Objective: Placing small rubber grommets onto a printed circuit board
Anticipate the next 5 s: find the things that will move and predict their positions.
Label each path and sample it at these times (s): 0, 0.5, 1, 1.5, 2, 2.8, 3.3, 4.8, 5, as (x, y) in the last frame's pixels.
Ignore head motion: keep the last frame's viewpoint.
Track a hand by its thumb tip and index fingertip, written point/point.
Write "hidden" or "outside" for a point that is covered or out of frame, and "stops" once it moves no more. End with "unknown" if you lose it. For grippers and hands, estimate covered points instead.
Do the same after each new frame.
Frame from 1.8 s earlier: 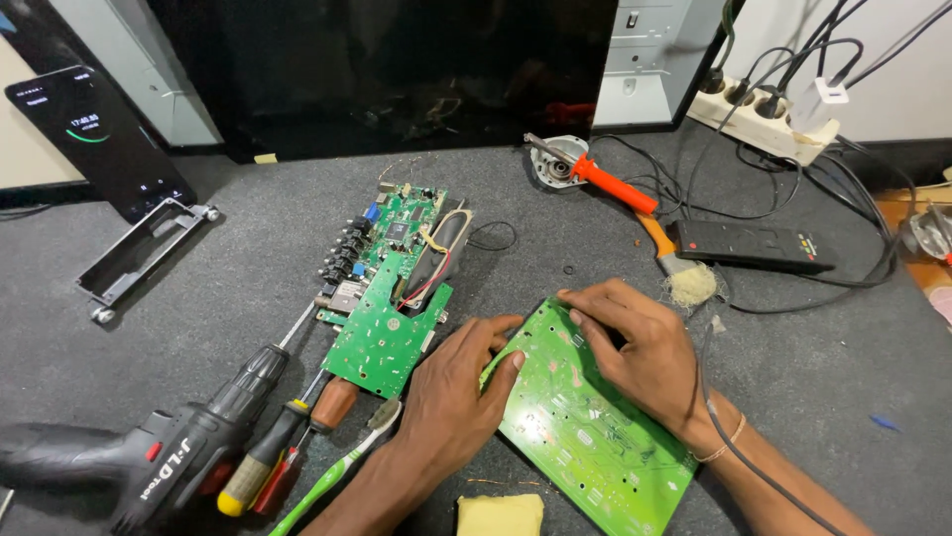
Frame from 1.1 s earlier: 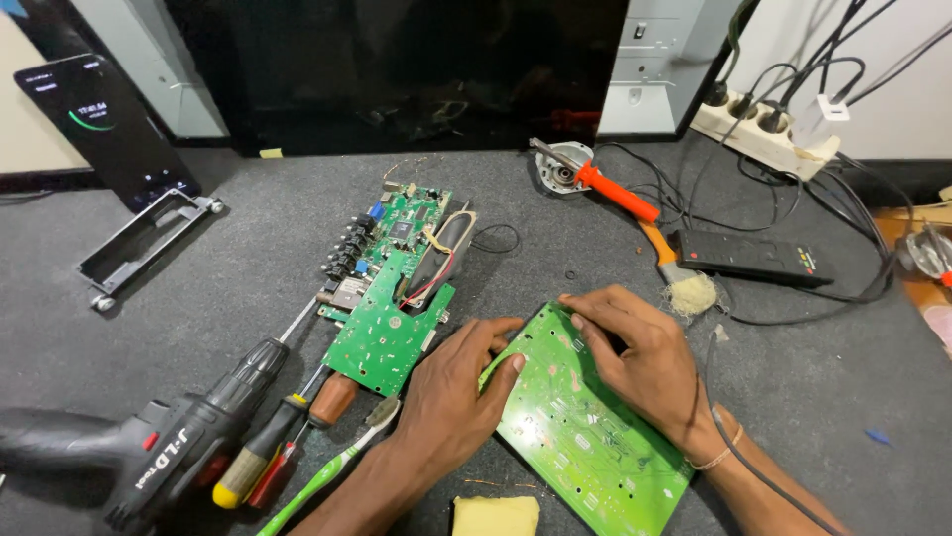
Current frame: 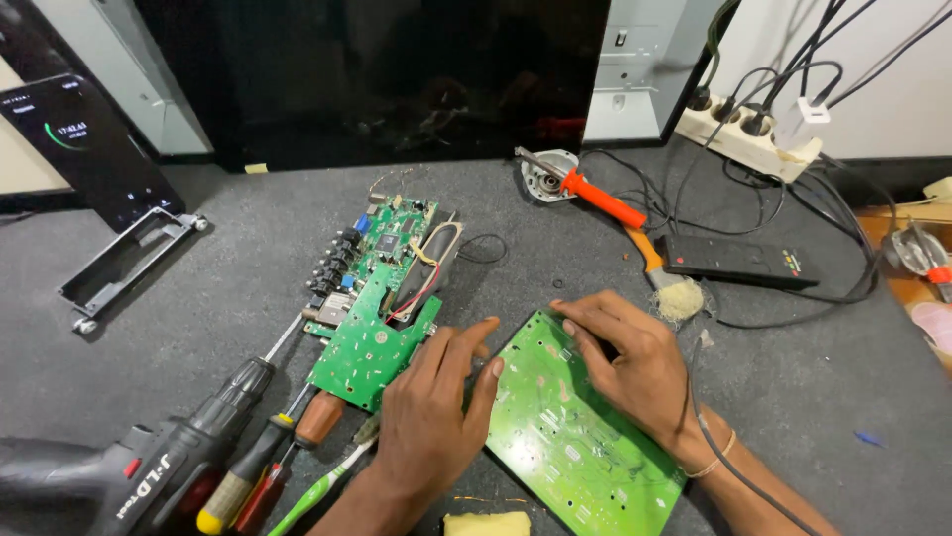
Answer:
left hand: (495, 361)/(495, 324) (491, 364)/(483, 318) (516, 375)/(491, 310) (518, 372)/(485, 304) (508, 367)/(474, 303) (517, 376)/(490, 315) (517, 376)/(495, 319) (525, 385)/(504, 325) (527, 384)/(506, 325)
right hand: (569, 325)/(552, 308) (567, 329)/(550, 313) (572, 332)/(553, 312) (579, 325)/(565, 302) (582, 318)/(566, 297) (587, 317)/(572, 296) (583, 320)/(566, 298) stops

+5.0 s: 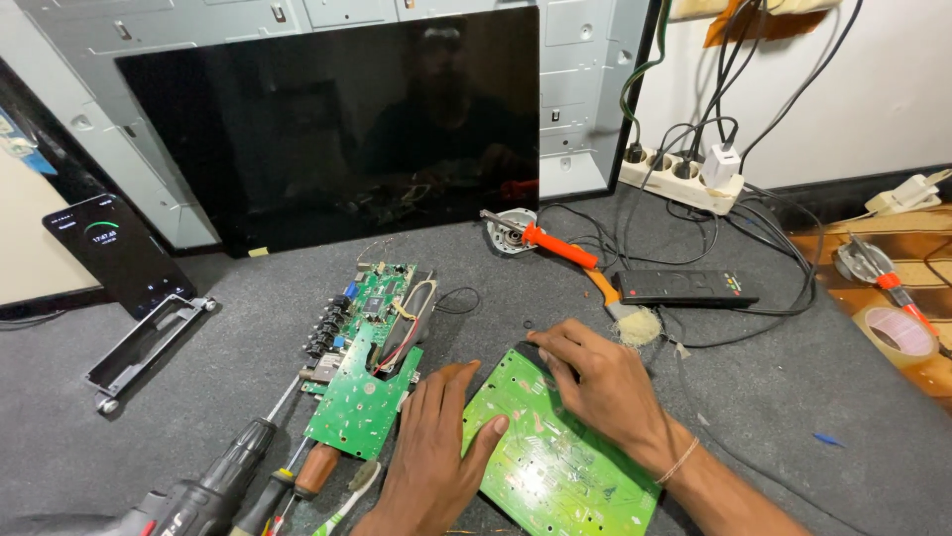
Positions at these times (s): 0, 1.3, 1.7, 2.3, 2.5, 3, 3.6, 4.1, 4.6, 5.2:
left hand: (500, 416)/(480, 365) (505, 421)/(482, 371) (504, 422)/(482, 372) (505, 421)/(483, 372) (505, 423)/(483, 372) (504, 423)/(483, 374) (506, 422)/(485, 372) (518, 434)/(494, 371) outside/(775, 530) outside/(779, 499)

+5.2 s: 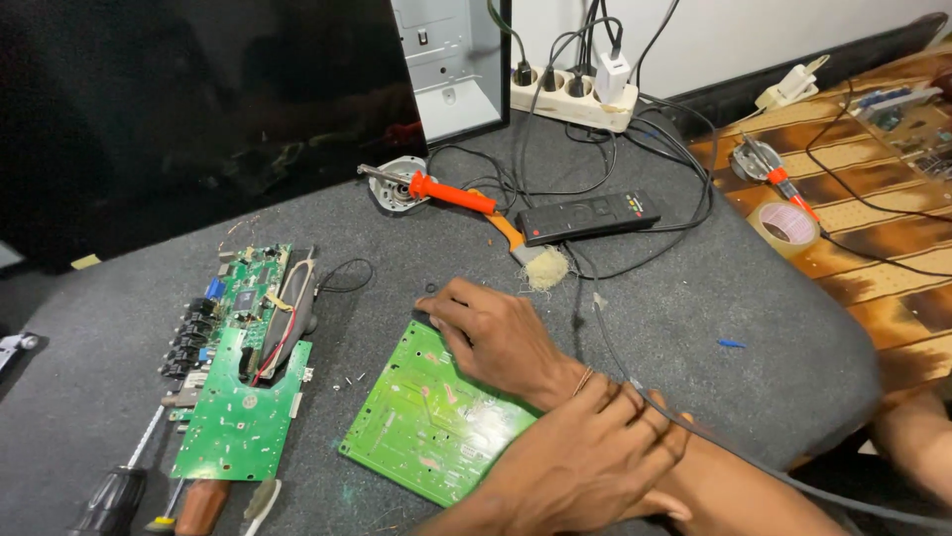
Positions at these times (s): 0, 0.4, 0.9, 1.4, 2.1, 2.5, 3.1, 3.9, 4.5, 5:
large light-green circuit board: (454, 421) (454, 421) (454, 421) (454, 421) (468, 436) (466, 441) stops
left hand: (691, 512)/(682, 419) (714, 511)/(751, 480) unknown
right hand: (439, 319)/(417, 305) (442, 318)/(420, 305) (436, 320)/(422, 312) (431, 321)/(416, 313) (424, 337)/(408, 330) (437, 348)/(416, 346) (458, 397)/(417, 394) (449, 402)/(428, 406) (455, 404)/(432, 402) (448, 405)/(437, 404)

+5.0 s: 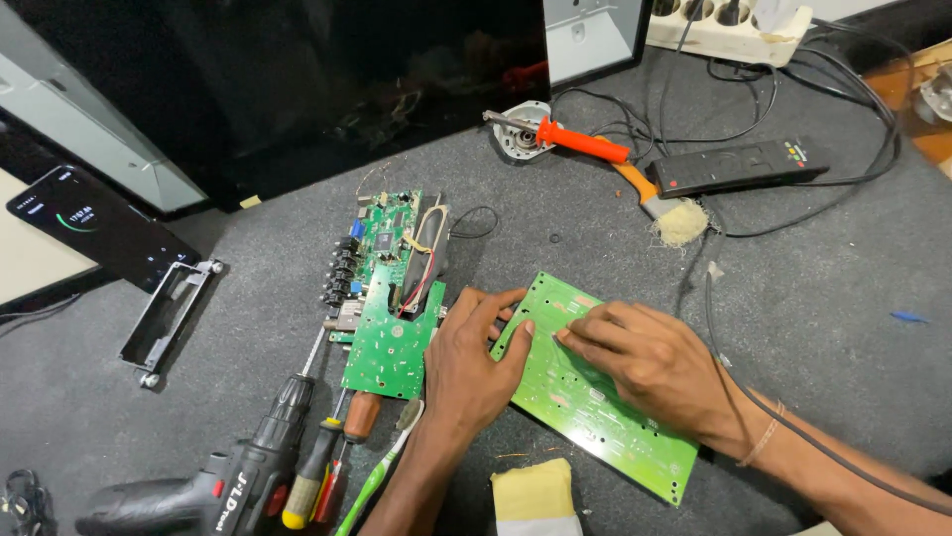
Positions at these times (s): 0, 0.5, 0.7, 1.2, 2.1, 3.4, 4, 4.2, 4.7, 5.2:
right hand: (582, 348)/(569, 347) (585, 347)/(568, 348) (587, 344)/(570, 346) (590, 318)/(576, 319) (593, 345)/(569, 343) (602, 348)/(572, 346) stops

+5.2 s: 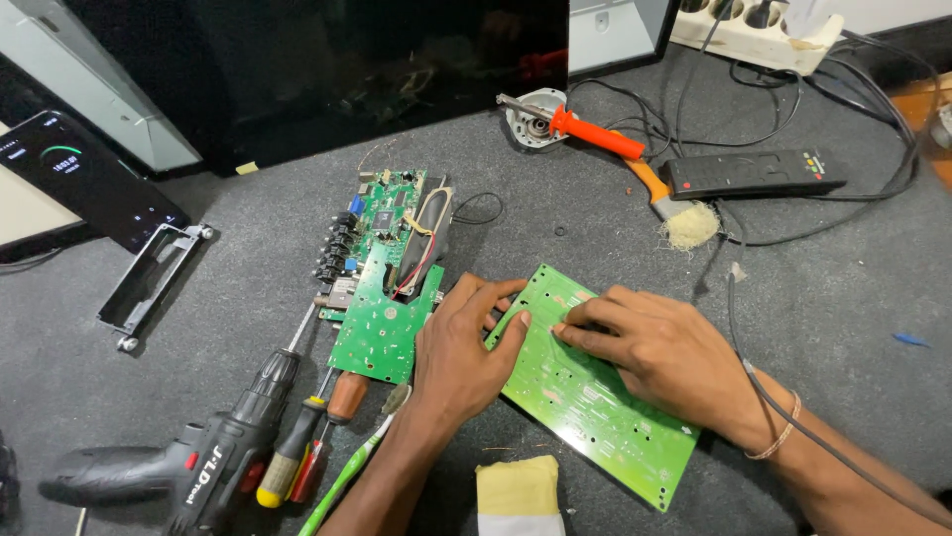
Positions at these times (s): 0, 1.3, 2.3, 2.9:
left hand: (523, 318)/(525, 288) (523, 318)/(523, 288) (523, 318)/(522, 285) (495, 300)/(472, 249)

